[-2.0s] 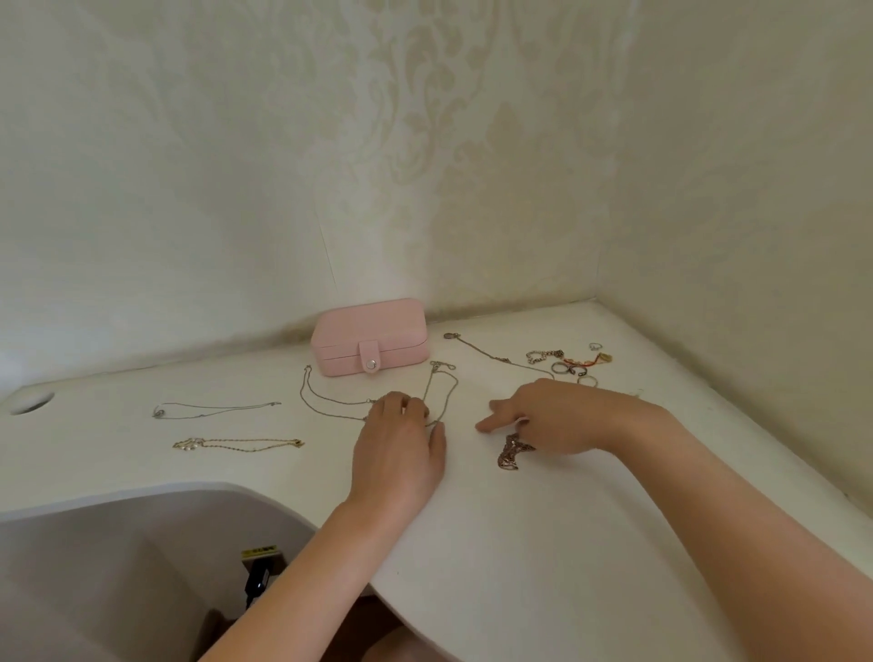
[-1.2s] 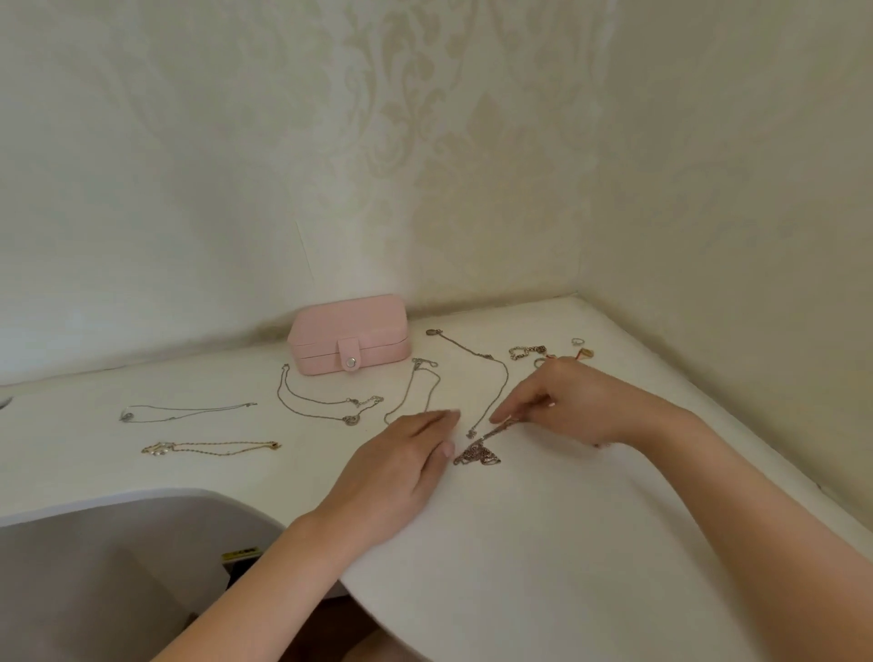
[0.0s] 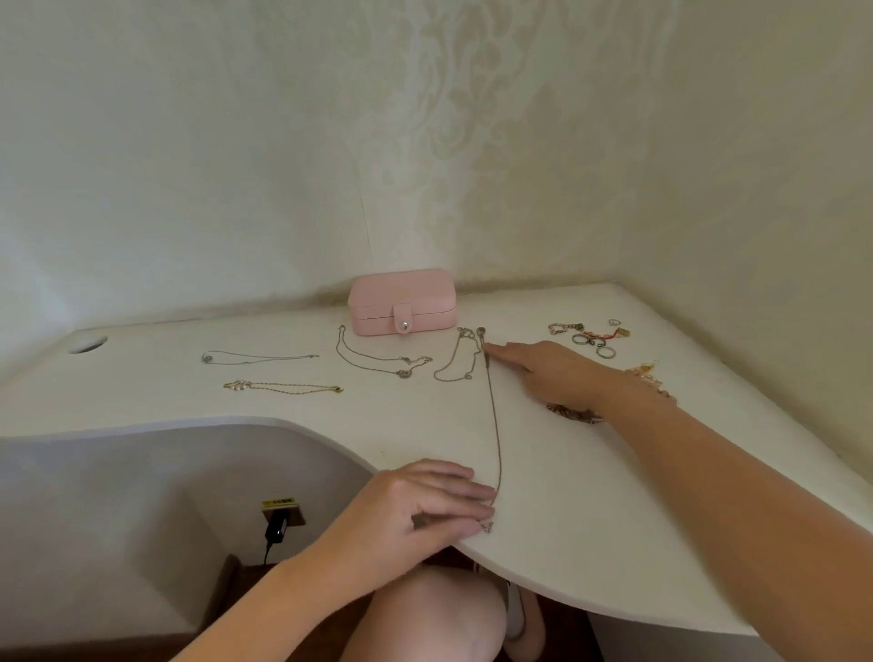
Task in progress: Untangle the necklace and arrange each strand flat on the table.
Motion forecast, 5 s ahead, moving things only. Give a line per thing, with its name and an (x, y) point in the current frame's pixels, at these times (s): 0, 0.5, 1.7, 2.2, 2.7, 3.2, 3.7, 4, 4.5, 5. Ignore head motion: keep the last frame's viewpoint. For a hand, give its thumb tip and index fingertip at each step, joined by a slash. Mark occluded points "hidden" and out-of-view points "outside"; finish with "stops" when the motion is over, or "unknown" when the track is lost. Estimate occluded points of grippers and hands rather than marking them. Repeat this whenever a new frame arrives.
thin necklace with oval pendant: (495, 420) (471, 405) (439, 377) (494, 403) (501, 406) (500, 407) (499, 406) (501, 406) (521, 398) (515, 395)
left hand: (483, 522)/(501, 504) (398, 480)/(412, 466) (343, 440)/(347, 445) (404, 295)/(405, 305) (514, 325)/(517, 340) (510, 324)/(513, 335) (509, 315)/(511, 325) (512, 328)/(516, 336) (503, 344)/(533, 340) (503, 342)/(532, 343)
right hand: (535, 370)/(485, 343) (564, 357)/(527, 334) (562, 352)/(563, 367) (538, 321)/(532, 322) (538, 349)/(528, 351) (539, 350)/(530, 338) (537, 344)/(528, 351) (561, 327)/(547, 325) (540, 349)/(528, 334) (514, 377)/(502, 372)

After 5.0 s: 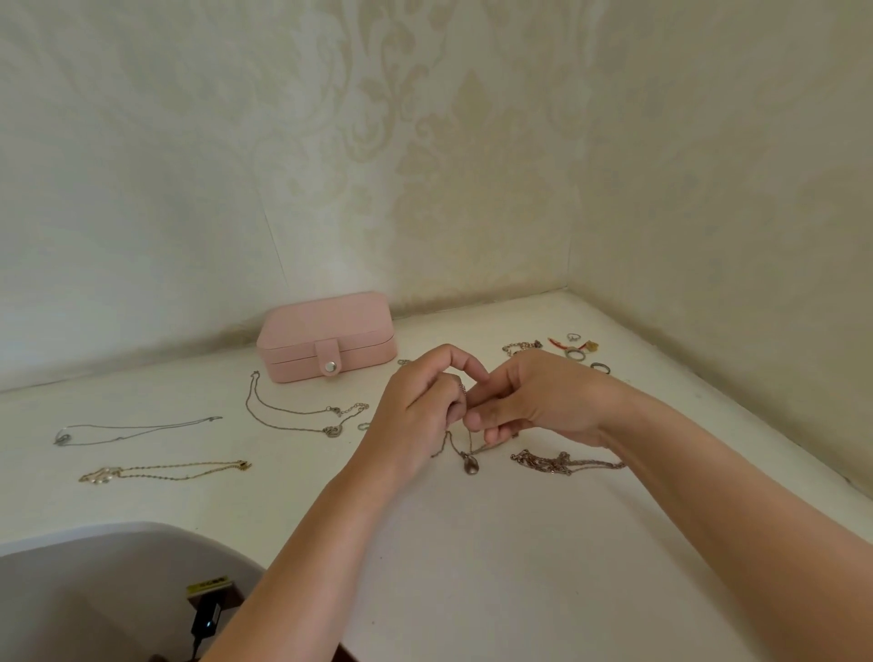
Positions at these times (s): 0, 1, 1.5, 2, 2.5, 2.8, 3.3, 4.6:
left hand: (450, 384)/(486, 383) (462, 364)/(452, 401) (446, 368)/(458, 383) (473, 381)/(475, 401) (465, 378)/(469, 392) (472, 380)/(474, 395) (471, 389)/(470, 401) (460, 379)/(465, 383)
right hand: (469, 426)/(453, 420) (484, 378)/(482, 376) (498, 384)/(501, 373) (482, 383)/(475, 374) (470, 381)/(473, 374) (471, 393)/(468, 387) (470, 387)/(473, 388) (467, 369)/(465, 373)

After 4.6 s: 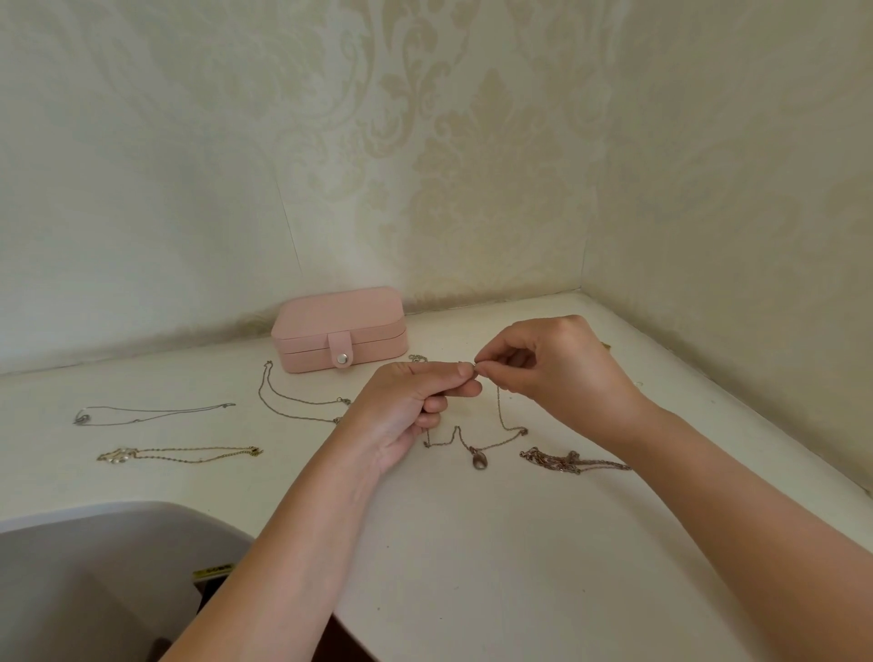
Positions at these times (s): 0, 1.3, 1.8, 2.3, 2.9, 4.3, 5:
left hand: (471, 374)/(476, 378) (476, 361)/(489, 392) (494, 359)/(509, 380) (497, 370)/(512, 391) (504, 382)/(515, 403) (500, 374)/(511, 392) (499, 309)/(508, 324)
right hand: (479, 364)/(476, 368) (502, 353)/(492, 358) (508, 363)/(501, 372) (511, 367)/(499, 380) (512, 374)/(503, 389) (504, 362)/(499, 374) (534, 346)/(523, 332)

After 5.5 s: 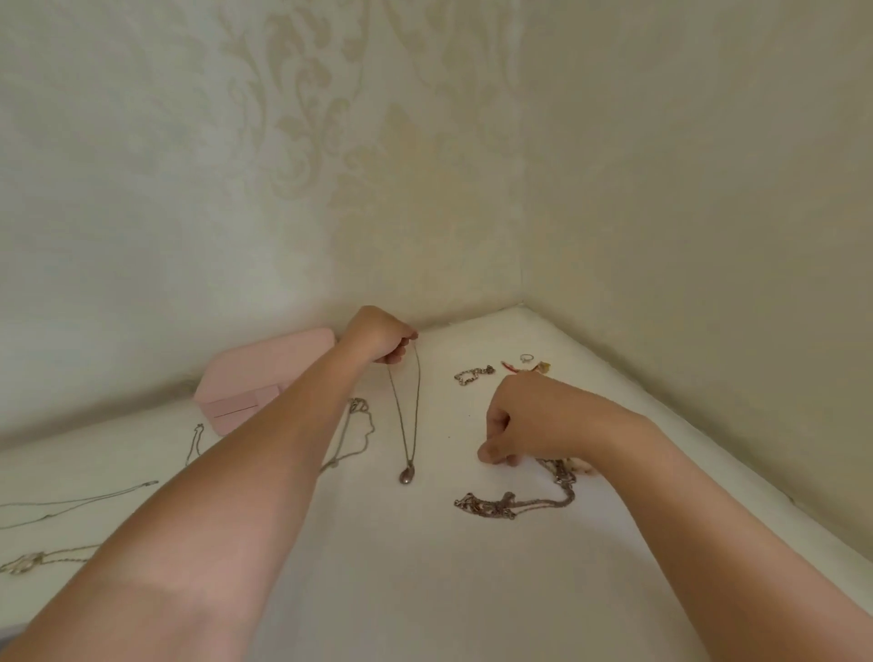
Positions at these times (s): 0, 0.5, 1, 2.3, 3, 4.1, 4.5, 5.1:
thin necklace with oval pendant: (406, 416) (412, 388) stops
tangled bunch of chain necklaces: (525, 502) (525, 496) (461, 502) (365, 539) (390, 568) (411, 571) (413, 578) (468, 584)
left hand: (413, 338)/(411, 341) (476, 399)/(482, 385) (431, 642)/(424, 509) outside/(339, 579) outside/(297, 641) (343, 561)/(383, 531) (367, 560)/(387, 496) (329, 579)/(287, 498)
right hand: (477, 449)/(500, 460) (494, 435)/(503, 444) (483, 475)/(495, 476) (443, 497)/(433, 486) (528, 509)/(522, 488) (483, 527)/(481, 527) (450, 641)/(419, 554) (583, 616)/(598, 524)

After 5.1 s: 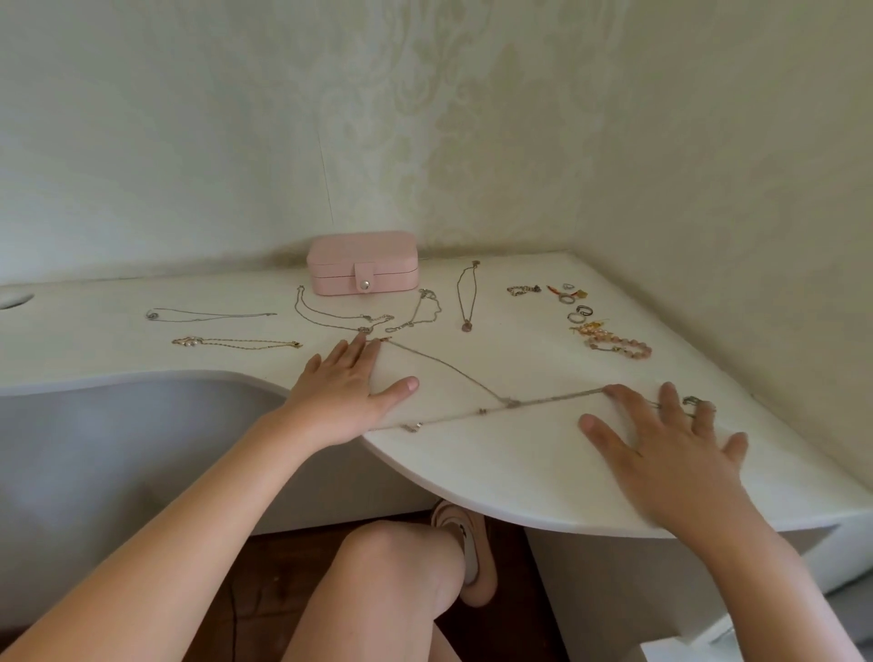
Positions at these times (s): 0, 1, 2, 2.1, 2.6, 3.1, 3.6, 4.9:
tangled bunch of chain necklaces: (507, 403) (523, 391) (502, 391) (501, 392) (495, 389) (488, 366) (498, 363) (482, 342)
left hand: (413, 379)/(380, 334) (498, 432)/(506, 370) (516, 465)/(482, 367) (516, 466)/(482, 366) (502, 460)/(472, 362) (494, 450)/(465, 352) (501, 364)/(500, 363) (457, 319)/(455, 336)
right hand: (588, 416)/(607, 381) (525, 406)/(520, 373) (512, 387)/(509, 377) (506, 391)/(504, 390) (504, 390)/(507, 391) (499, 363)/(498, 364) (501, 352)/(500, 340) (486, 316)/(478, 320)

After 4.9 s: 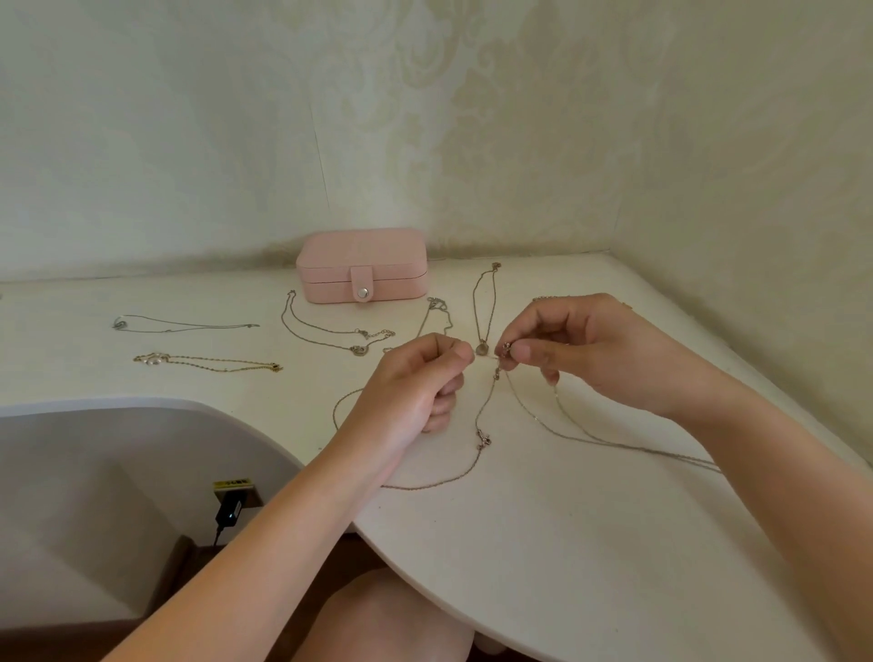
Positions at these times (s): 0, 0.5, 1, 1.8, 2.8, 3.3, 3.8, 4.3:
tangled bunch of chain necklaces: (501, 382) (499, 380) (497, 379) (500, 387) (494, 399) (492, 402) (490, 400) (501, 397)
left hand: (468, 349)/(464, 373) (513, 363)/(513, 369) (508, 374)/(486, 381) (493, 367)/(498, 379) (484, 333)/(480, 380) (483, 336)/(480, 384) (469, 325)/(466, 371) (468, 328)/(468, 375)
right hand: (507, 348)/(496, 353) (499, 354)/(495, 353) (514, 351)/(501, 349) (511, 368)/(502, 358) (497, 396)/(490, 377) (482, 396)/(488, 375) (484, 400)/(485, 371) (498, 394)/(498, 358)

